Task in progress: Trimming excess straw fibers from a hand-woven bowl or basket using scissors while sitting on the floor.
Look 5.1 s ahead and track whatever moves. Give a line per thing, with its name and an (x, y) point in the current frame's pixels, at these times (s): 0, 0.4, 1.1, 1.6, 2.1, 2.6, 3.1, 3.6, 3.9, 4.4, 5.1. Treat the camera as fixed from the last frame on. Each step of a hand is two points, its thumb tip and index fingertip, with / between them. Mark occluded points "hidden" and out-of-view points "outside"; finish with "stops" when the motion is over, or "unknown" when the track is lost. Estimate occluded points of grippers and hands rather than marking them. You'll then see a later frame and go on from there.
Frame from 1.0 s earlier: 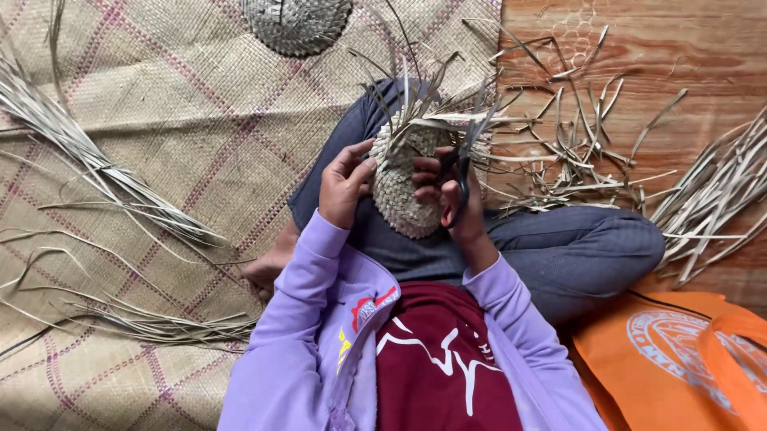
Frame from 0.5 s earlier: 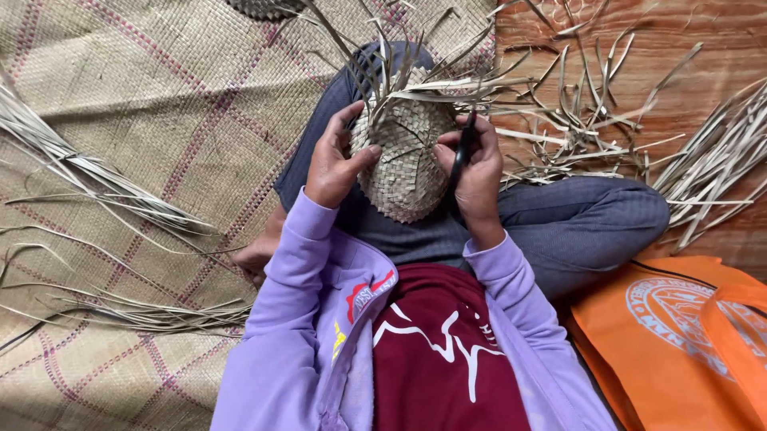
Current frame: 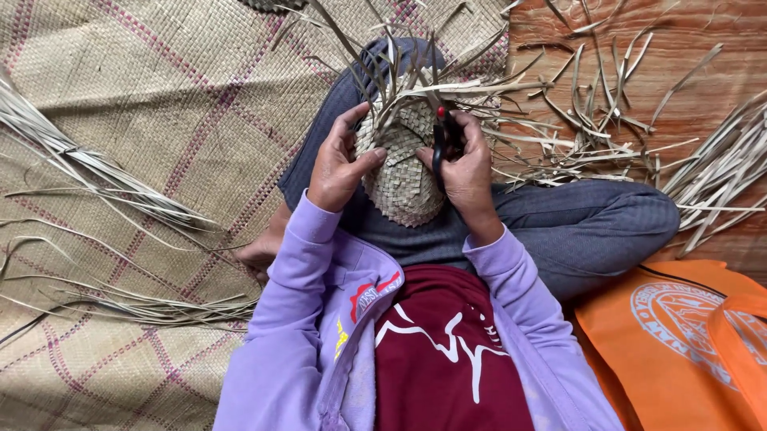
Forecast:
woven straw bowl with loose ends: (405, 162) (403, 162) (459, 129) (539, 126) (541, 135) (548, 146) (560, 154) (541, 161) (540, 167) (532, 166) (546, 163)
black-handled scissors: (441, 129) (439, 130) (513, 192) (567, 176) (638, 226) (534, 236) (533, 234) (525, 238) (532, 235) (525, 240) (523, 234)
left hand: (386, 153)/(368, 104) (385, 152)/(366, 103) (444, 137)/(441, 98) (548, 173)/(559, 148) (544, 155)/(540, 139) (548, 168)/(549, 159) (549, 171)/(550, 162) (542, 180)/(541, 174) (540, 179)/(535, 167) (538, 178)/(531, 169) (548, 182)/(554, 154)
right hand: (416, 150)/(447, 116) (413, 152)/(444, 117) (493, 196)/(521, 162) (555, 157)/(586, 157) (615, 208)/(647, 207) (509, 254)/(536, 226) (506, 249)/(542, 226) (501, 244)/(517, 225) (514, 249)/(517, 242) (504, 251)/(515, 236) (503, 247)/(510, 234)

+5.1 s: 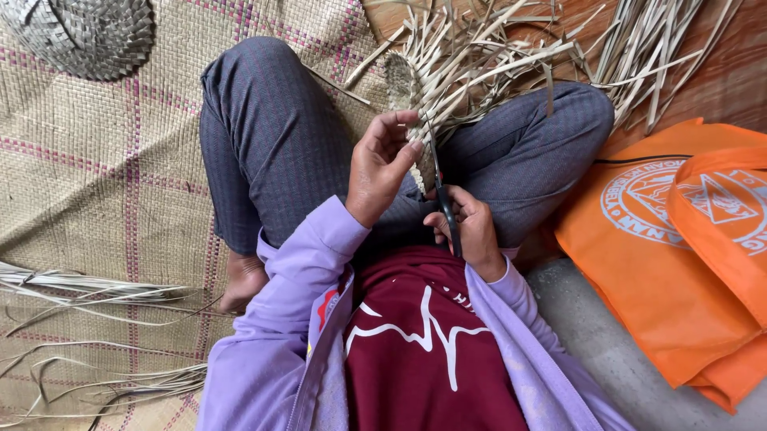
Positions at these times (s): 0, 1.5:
left hand: (422, 143)/(415, 111) (424, 150)/(398, 108)

